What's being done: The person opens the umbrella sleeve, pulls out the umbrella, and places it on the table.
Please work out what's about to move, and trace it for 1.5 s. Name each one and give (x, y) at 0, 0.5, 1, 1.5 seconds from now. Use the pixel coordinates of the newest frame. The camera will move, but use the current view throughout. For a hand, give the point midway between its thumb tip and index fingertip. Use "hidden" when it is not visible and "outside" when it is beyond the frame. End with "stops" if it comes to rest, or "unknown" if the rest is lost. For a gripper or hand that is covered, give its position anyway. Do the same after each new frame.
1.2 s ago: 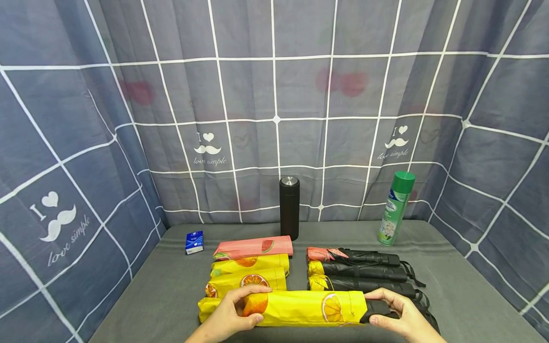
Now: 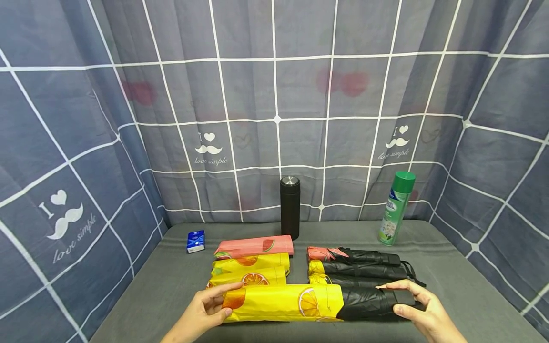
yellow orange-print umbrella sleeve: (283, 302) (279, 306) (260, 306) hidden
left hand: (233, 299) (228, 304) (211, 310) unknown
right hand: (391, 301) (396, 303) (415, 303) unknown

